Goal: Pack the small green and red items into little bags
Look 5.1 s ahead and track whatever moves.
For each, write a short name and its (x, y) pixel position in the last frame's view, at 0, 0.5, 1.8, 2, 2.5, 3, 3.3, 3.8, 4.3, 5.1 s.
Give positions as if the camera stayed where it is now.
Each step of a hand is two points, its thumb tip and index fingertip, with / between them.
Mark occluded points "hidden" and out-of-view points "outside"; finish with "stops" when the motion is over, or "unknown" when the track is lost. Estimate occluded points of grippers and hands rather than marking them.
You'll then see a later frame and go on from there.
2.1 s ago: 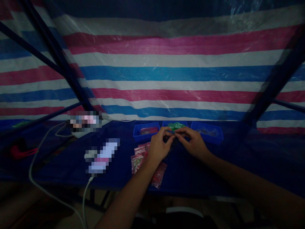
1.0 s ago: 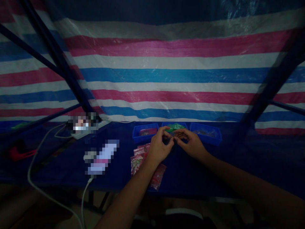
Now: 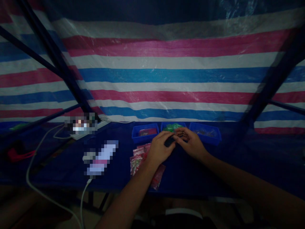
small clear plastic bag: (173, 137) (173, 135) (170, 137) (172, 136) (172, 136) (173, 136) (172, 135) (173, 134) (186, 120) hidden
left hand: (174, 141)/(177, 134) (172, 138)/(174, 131) (170, 136)/(170, 133) (171, 138)/(171, 131) (172, 139)/(171, 130) (174, 139)/(177, 132) (171, 136)/(174, 133) (170, 137)/(174, 136) (168, 133)/(167, 127) (142, 164)/(146, 155)
right hand: (175, 138)/(175, 132) (175, 137)/(175, 129) (174, 140)/(175, 138) (176, 137)/(175, 132) (175, 138)/(174, 134) (176, 137)/(176, 135) (175, 139)/(174, 137) (177, 136)/(174, 134) (187, 127)/(186, 116) (194, 124)/(195, 125)

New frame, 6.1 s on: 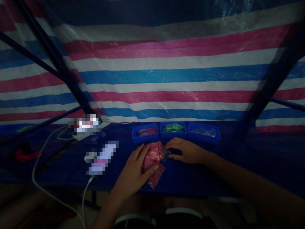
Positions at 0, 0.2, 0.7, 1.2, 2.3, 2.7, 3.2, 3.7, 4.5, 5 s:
small clear plastic bag: (167, 152) (170, 154) (175, 146) (173, 138) stops
pile of red packets: (151, 156) (153, 155) (152, 152) (141, 155) stops
clear packet of red items: (156, 176) (155, 175) (148, 168) stops
left hand: (155, 168)/(150, 146) (155, 165)/(155, 145) (146, 156)/(145, 144) (172, 141)/(173, 130) (171, 137)/(172, 130) (172, 139)/(173, 132) (173, 138)/(173, 129) (172, 140)/(174, 132) stops
right hand: (171, 159)/(164, 150) (174, 158)/(169, 151) (178, 146)/(173, 144) (178, 137)/(178, 132) (176, 137)/(176, 134) (176, 138)/(176, 133) stops

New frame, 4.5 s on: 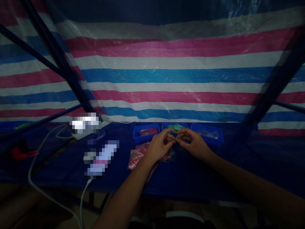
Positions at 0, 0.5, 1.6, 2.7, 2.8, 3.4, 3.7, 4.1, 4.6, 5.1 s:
small clear plastic bag: hidden hidden (171, 153) (176, 141) (177, 142) (177, 141) (176, 142) (177, 141) (177, 139) (176, 138)
left hand: (175, 142)/(177, 132) (175, 143)/(177, 132) (171, 137)/(173, 130) (176, 140)/(175, 132) (176, 140)/(174, 133) (176, 140)/(177, 134) (175, 139)/(177, 138) (175, 139)/(176, 138) (176, 139)/(176, 136) (173, 137)/(174, 132)
right hand: (178, 141)/(177, 134) (178, 142)/(177, 135) (173, 162)/(169, 153) (177, 143)/(177, 137) (177, 143)/(177, 138) (180, 138)/(179, 135) (178, 140)/(178, 136) (179, 139)/(179, 134) stops

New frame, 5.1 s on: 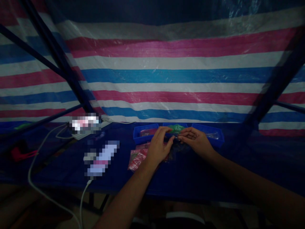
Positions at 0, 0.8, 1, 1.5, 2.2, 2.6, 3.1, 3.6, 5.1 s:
small clear plastic bag: (176, 139) (177, 138) (177, 138) (175, 137) (186, 129) hidden hidden hidden hidden
small clear plastic bag: hidden hidden hidden hidden hidden hidden (176, 149) (178, 140) (177, 140)
left hand: (174, 137)/(174, 132) (175, 138)/(178, 136) (176, 139)/(178, 135) (174, 137)/(178, 136) (176, 138)/(174, 127) (175, 137)/(174, 128) (175, 138)/(175, 129) (178, 142)/(179, 137) (175, 140)/(175, 131)
right hand: (180, 138)/(182, 134) (180, 138)/(179, 132) (180, 138)/(180, 135) (176, 147)/(174, 144) (189, 130)/(187, 129) (193, 131)/(193, 132) (182, 149)/(177, 149) (182, 139)/(179, 136) (181, 139)/(181, 137)

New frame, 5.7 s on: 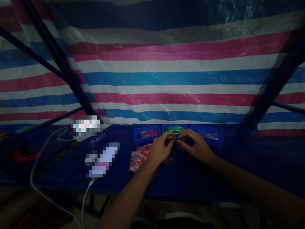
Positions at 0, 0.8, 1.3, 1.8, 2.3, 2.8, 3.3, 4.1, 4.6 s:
small clear plastic bag: (176, 140) (178, 140) (176, 139) (194, 128) hidden hidden hidden hidden hidden
small clear plastic bag: hidden hidden hidden (182, 147) (180, 149) (179, 143) stops
right hand: (180, 143)/(178, 139) (180, 142)/(179, 140) (181, 140)/(177, 139) (194, 128)/(194, 129) (184, 149)/(177, 147) (181, 142)/(179, 138) (180, 141)/(179, 138) (180, 144)/(178, 138) (181, 141)/(180, 136)

